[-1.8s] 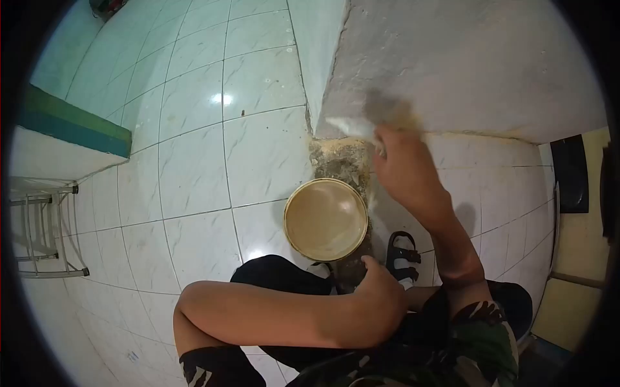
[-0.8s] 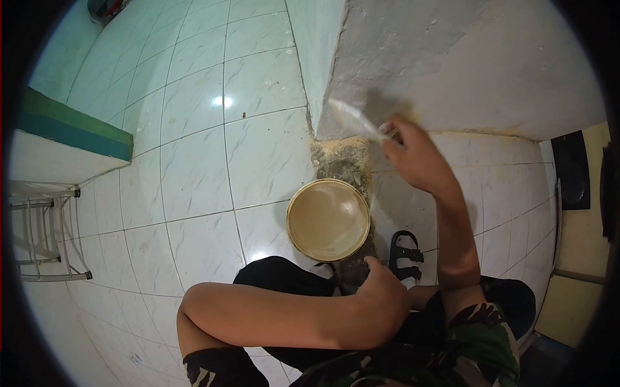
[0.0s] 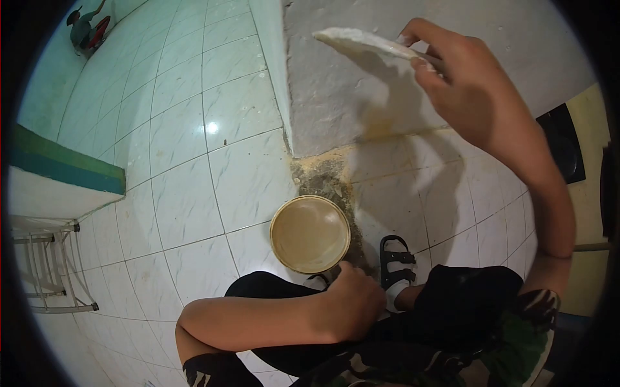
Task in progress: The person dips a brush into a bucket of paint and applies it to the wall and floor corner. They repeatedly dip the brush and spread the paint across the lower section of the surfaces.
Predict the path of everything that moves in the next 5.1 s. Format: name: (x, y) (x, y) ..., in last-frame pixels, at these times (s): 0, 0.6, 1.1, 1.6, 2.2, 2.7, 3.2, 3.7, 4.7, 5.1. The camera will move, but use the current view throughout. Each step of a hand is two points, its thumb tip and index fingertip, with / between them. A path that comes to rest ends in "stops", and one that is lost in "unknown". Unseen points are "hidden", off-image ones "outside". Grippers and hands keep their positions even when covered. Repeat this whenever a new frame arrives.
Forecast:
wide white paintbrush: (378, 45) (374, 122) (348, 177) (299, 229) (339, 217) (373, 210) (392, 195) (381, 183) (391, 118) (402, 138)
round cream paint bucket: (310, 234) (310, 234) (310, 234) (310, 234) (322, 230) (331, 221) (353, 234) stops
left hand: (364, 312)/(361, 299) (351, 294)/(346, 272) (357, 311)/(353, 300) (252, 212)/(251, 203) (302, 206)/(296, 199) (317, 196)/(316, 184) (316, 206)/(313, 202) (308, 192)/(301, 188) (350, 234)/(341, 222) (345, 234)/(335, 222)
right hand: (418, 60)/(410, 39) (376, 150)/(381, 131) (386, 181)/(378, 169) (313, 242)/(311, 240) (368, 224)/(363, 217) (398, 220)/(393, 213) (419, 200)/(410, 199) (409, 193)/(398, 195) (405, 131)/(403, 136) (410, 163)/(408, 163)

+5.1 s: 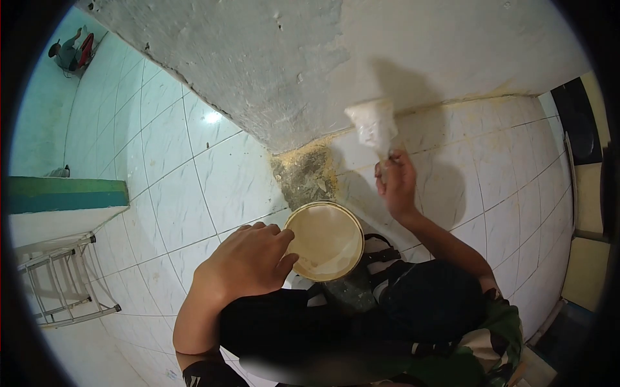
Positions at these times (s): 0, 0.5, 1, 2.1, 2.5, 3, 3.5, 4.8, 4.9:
wide white paintbrush: (376, 130) (343, 147) (354, 102) (383, 105) (396, 116) (369, 132) (404, 81) (454, 35) (442, 30)
left hand: (291, 257)/(286, 241) (294, 252)/(288, 235) (305, 260)/(298, 241) (305, 253)/(297, 235) (305, 258)/(299, 237) (304, 248)/(295, 233) (309, 256)/(302, 235) (307, 250)/(298, 230) (306, 250)/(297, 230)
right hand: (387, 160)/(385, 159) (350, 159)/(349, 164) (370, 127)/(368, 132) (396, 117)/(396, 122) (418, 146)/(419, 139) (379, 144)/(378, 141) (424, 112)/(423, 98) (465, 90)/(470, 59) (448, 90)/(456, 61)

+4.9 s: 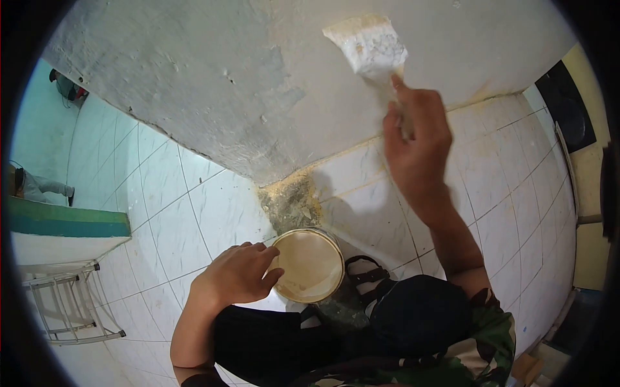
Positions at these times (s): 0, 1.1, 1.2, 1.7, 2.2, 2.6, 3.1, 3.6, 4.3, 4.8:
wide white paintbrush: (375, 53) (303, 287) (299, 284) (299, 274) (300, 263) (319, 253) (324, 253) (324, 252) (327, 244) (349, 166)
left hand: (279, 272)/(273, 256) (251, 266)/(240, 269) (252, 268)/(242, 268) (251, 272)/(242, 271) (242, 257)/(233, 259) (252, 243)/(243, 245) (260, 246)/(249, 245) (256, 249)/(247, 247) (253, 249)/(246, 243) (257, 249)/(251, 240)
right hand: (391, 111)/(391, 81) (327, 283)/(323, 279) (318, 282)/(316, 278) (307, 266)/(304, 266) (326, 268)/(327, 261) (353, 250)/(347, 245) (356, 250)/(347, 245) (354, 249)/(347, 243) (358, 241)/(349, 241) (365, 179)/(363, 182)

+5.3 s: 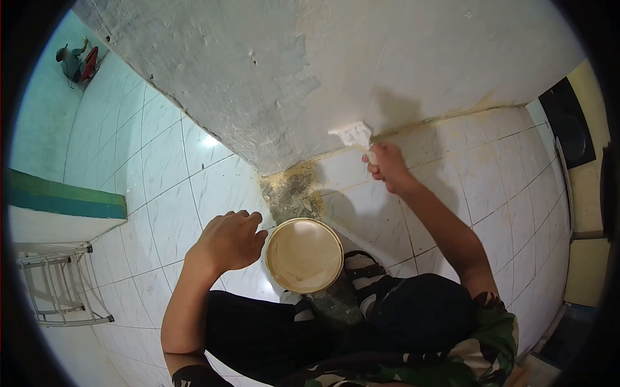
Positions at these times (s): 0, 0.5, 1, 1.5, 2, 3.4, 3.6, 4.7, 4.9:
wide white paintbrush: (357, 137) (375, 57) (343, 132) (347, 163) (360, 109) (344, 162) (344, 153) (332, 167) (328, 164)
right hand: (371, 147)/(369, 151) (404, 96)/(396, 92) (349, 155)/(348, 150) (354, 178)/(352, 180) (379, 125)/(376, 130) (349, 175)/(348, 177) (351, 164)/(350, 165) (337, 179)/(336, 181) (331, 173)/(331, 175)

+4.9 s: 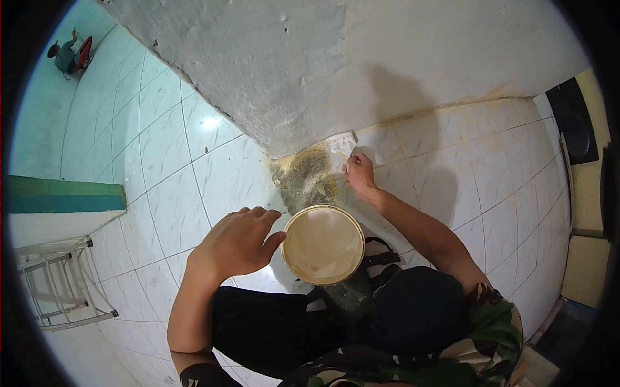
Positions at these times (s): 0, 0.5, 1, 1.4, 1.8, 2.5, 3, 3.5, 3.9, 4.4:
wide white paintbrush: (344, 147) (358, 109) (331, 149) (334, 158) (334, 146) outside (383, 97) (387, 130) (448, 60) (496, 6)
left hand: (280, 234)/(274, 217) (279, 242)/(273, 222) (276, 238)/(271, 220) (277, 234)/(272, 217) (280, 237)/(274, 219) (288, 246)/(280, 226) (289, 238)/(279, 218) (295, 234)/(285, 214) (303, 236)/(293, 215) (303, 234)/(293, 215)
right hand: (347, 157)/(347, 159) (367, 143)/(368, 142) (338, 164)/(338, 163) (339, 171)/(339, 172) (338, 157)/(338, 158) (444, 54)/(440, 63) (391, 122)/(392, 122) (395, 142)/(396, 145) (468, 80)/(467, 88) (502, 56)/(516, 33)

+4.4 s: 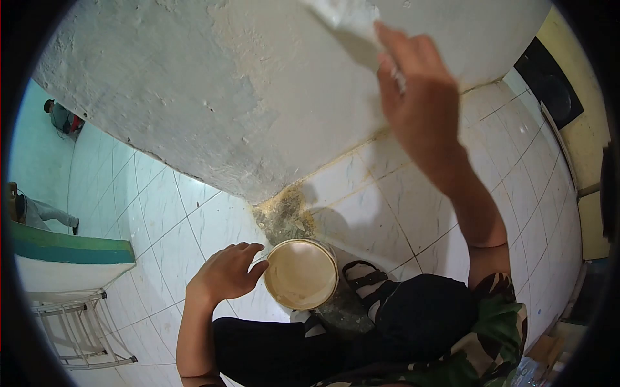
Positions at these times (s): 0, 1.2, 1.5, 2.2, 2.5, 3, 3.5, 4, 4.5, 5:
wide white paintbrush: (354, 15) (361, 108) (381, 41) (355, 138) (356, 162) (351, 148) (293, 226) (293, 263) (292, 270) (338, 235)
round cream paint bucket: (301, 274) (301, 274) (301, 274) (301, 274) (301, 274) (301, 274) (301, 274) (301, 274) (301, 274) (343, 239)
right hand: (381, 61)/(381, 30) (381, 110)/(380, 107) (412, 54)/(410, 45) (365, 163)/(364, 149) (364, 178)/(364, 170) (361, 164)/(360, 155) (334, 218)/(320, 206) (306, 275)/(305, 275) (314, 269)/(311, 261) (360, 237)/(362, 229)

